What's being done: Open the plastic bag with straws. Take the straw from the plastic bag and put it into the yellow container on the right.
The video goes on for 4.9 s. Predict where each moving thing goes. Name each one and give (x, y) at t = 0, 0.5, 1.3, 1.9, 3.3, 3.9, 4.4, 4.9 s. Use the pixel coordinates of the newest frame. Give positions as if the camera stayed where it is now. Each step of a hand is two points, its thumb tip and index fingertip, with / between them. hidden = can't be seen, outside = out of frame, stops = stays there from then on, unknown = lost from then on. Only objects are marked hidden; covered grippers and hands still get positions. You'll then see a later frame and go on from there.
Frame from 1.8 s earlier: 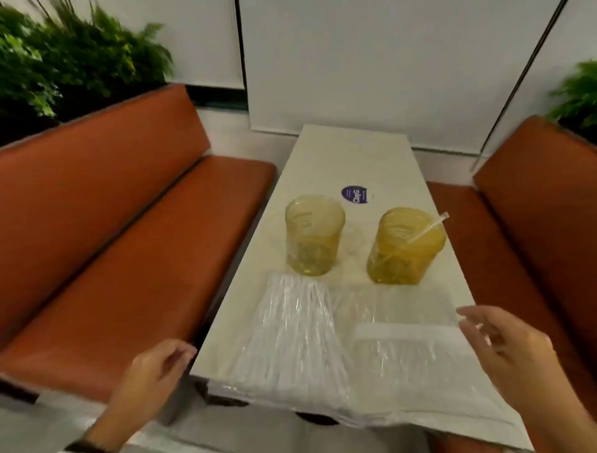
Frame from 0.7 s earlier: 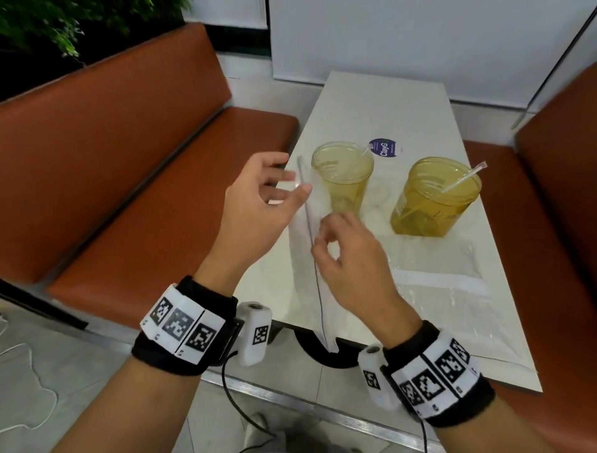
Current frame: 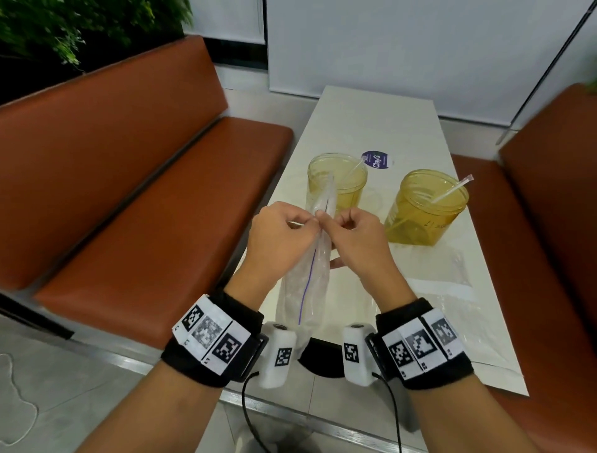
clear zip bag of straws: (308, 271) (306, 266) (319, 264) (322, 258) (308, 270) (315, 257) (315, 252) (319, 253)
bunch of wrapped straws: hidden hidden hidden hidden (293, 173) (445, 38) (482, 132) (444, 186)
left hand: (315, 217)/(319, 222) (310, 207)/(305, 220) (272, 206)/(299, 193) (281, 209)/(296, 194) (314, 216)/(310, 208) (316, 222)/(302, 209) (315, 218)/(306, 209) (316, 215)/(311, 208)
right hand: (320, 210)/(333, 230) (318, 207)/(323, 230) (373, 211)/(350, 195) (354, 174)/(355, 173) (268, 171)/(270, 181) outside (499, 72)/(495, 83) (428, 159)/(445, 166)

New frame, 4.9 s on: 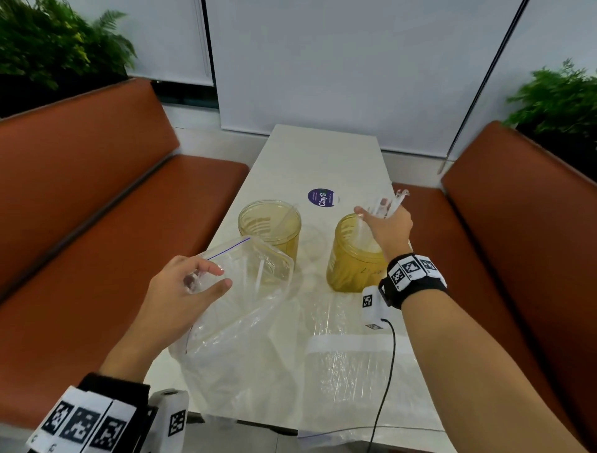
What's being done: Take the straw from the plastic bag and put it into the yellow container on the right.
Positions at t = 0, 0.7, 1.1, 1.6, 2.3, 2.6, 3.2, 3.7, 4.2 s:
clear zip bag of straws: (238, 322) (239, 324) (236, 340) (222, 344) (219, 347) (224, 335) (232, 319) stops
bunch of wrapped straws: (371, 234) (358, 240) (366, 236) (366, 236) (366, 236) (366, 236) hidden hidden hidden
bunch of wrapped straws: hidden hidden hidden (216, 295) (188, 247) (189, 242) (284, 93) (375, 195) (362, 225)
left hand: (230, 281)/(223, 274) (237, 283)/(227, 271) (230, 266)/(225, 262) (179, 281)/(202, 266) (230, 269)/(220, 265) (218, 274)/(220, 257) (222, 276)/(215, 270) stops
right hand: (356, 205)/(374, 211) (353, 207)/(352, 209) (237, 235)/(244, 242) (200, 312)/(210, 292) (147, 215)/(166, 225) (145, 246)/(161, 262) (275, 3)/(265, 62) (373, 154)/(370, 167) (352, 199)/(374, 188)

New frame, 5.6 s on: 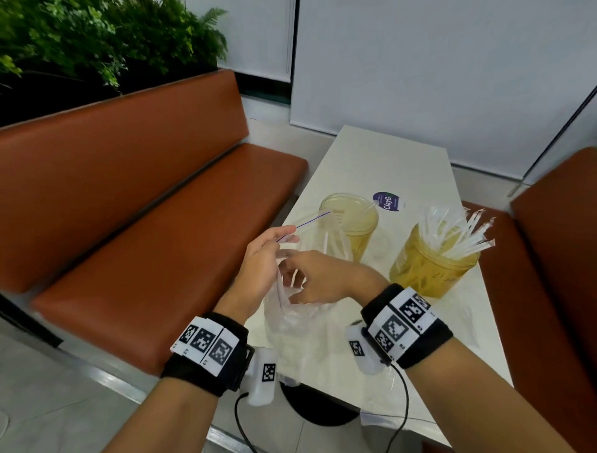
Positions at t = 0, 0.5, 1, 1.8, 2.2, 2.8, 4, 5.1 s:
clear zip bag of straws: (303, 308) (302, 306) (303, 304) (310, 308) (310, 305) (310, 313) (307, 308) (312, 294)
bunch of wrapped straws: hidden (288, 273) (318, 229) (312, 201) (299, 209) (297, 238) (288, 221) (445, 70)
left hand: (273, 248)/(297, 230) (266, 248)/(290, 233) (273, 242)/(294, 233) (328, 251)/(309, 258) (316, 249)/(298, 263) (321, 244)/(312, 260) (306, 236)/(312, 238) (313, 249)/(304, 250)
right hand: (288, 301)/(278, 286) (278, 268)/(278, 270) (317, 166)/(309, 180) (301, 121)/(308, 161) (316, 128)/(301, 114) (239, 170)/(248, 169) (254, 198)/(296, 141) outside/(465, 7)

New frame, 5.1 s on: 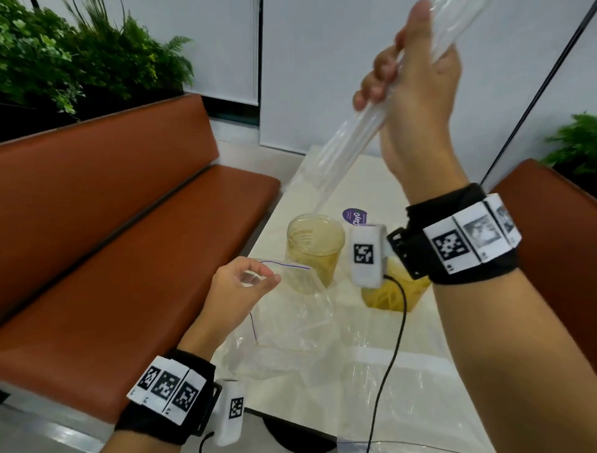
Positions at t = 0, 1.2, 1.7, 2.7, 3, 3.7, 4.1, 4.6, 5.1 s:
clear zip bag of straws: (280, 322) (284, 320) (289, 319) (282, 317) (261, 314) (246, 326) (251, 337) (259, 342) (267, 344)
bunch of wrapped straws: (382, 105) (404, 245) (400, 240) hidden hidden hidden hidden hidden hidden
bunch of wrapped straws: hidden hidden hidden hidden hidden (243, 307) (259, 268) (245, 247) (248, 278)
left hand: (279, 274)/(270, 276) (280, 270)/(272, 273) (284, 271)/(276, 275) (248, 266)/(271, 267) (232, 268)/(257, 258) (216, 268)/(240, 254) (244, 274)/(246, 256) (274, 284)/(273, 282) (276, 281)/(272, 288)
right hand: (414, 16)/(393, 51) (410, 224)/(413, 217) (406, 215)/(405, 215) (395, 194)/(395, 196) (289, 282)/(266, 275) (222, 324)/(221, 316) (246, 239)/(242, 247) (225, 210)/(222, 214) (213, 229)/(218, 239)

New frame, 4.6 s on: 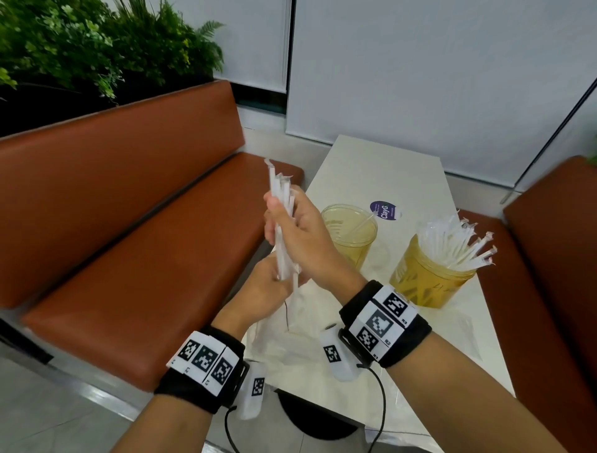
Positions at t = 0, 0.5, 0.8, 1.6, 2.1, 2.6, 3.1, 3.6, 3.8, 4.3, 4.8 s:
clear zip bag of straws: (294, 327) (302, 329) (295, 323) (327, 307) (347, 321) (358, 316) (355, 322) (349, 328) (347, 327) (343, 333) (337, 322)
bunch of wrapped straws: (285, 234) (287, 264) (276, 238) (510, 169) (469, 230) hidden hidden hidden hidden hidden hidden
bunch of wrapped straws: hidden hidden hidden hidden hidden hidden hidden hidden (343, 330) (338, 331) (356, 296)
left hand: (310, 271)/(307, 269) (312, 269)/(308, 275) (307, 262)/(307, 263) (301, 273)/(328, 265) (312, 270)/(339, 264) (331, 270)/(351, 258) (339, 283)/(355, 257) (336, 287)/(354, 252) (337, 290)/(355, 255) (334, 297)/(352, 273) (380, 325)/(357, 276)
right hand: (271, 195)/(266, 200) (258, 213)/(260, 224) (254, 225)/(260, 224) (544, 118)/(520, 126) (477, 204)/(501, 178) (457, 212)/(454, 206) (433, 223)/(438, 211) (358, 318)/(361, 323) (357, 317)/(353, 320) (346, 318)/(352, 303) (363, 303)/(366, 303)

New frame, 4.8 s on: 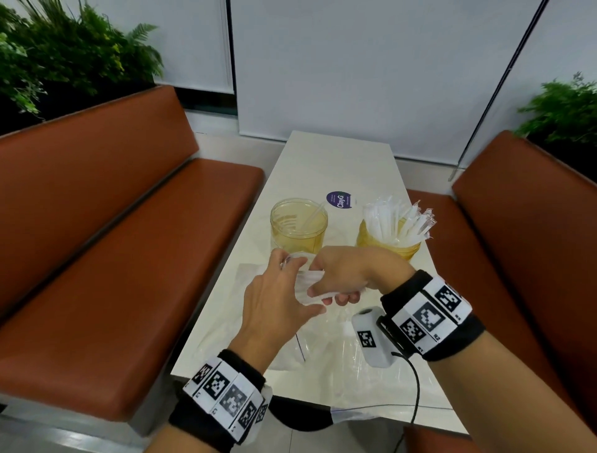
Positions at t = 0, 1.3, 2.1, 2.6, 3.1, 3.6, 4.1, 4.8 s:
clear zip bag of straws: (289, 313) (312, 312) (301, 297) (307, 300) (317, 303) (313, 316) (305, 328) (298, 329)
bunch of wrapped straws: (303, 285) (375, 156) (405, 199) (394, 212) hidden hidden hidden hidden
left hand: (330, 309)/(305, 265) (327, 268)/(309, 258) (306, 249)/(302, 241) (300, 254)/(308, 242) (297, 262)/(318, 244) (299, 276)/(319, 245) (295, 288)/(316, 257) (302, 305)/(312, 267)
right hand: (310, 290)/(315, 290) (377, 88)/(371, 125) (398, 167)/(429, 133) (407, 144)/(408, 137) (385, 182)/(385, 176) (313, 264)/(326, 277) (303, 308)/(302, 308) (325, 318)/(326, 323)

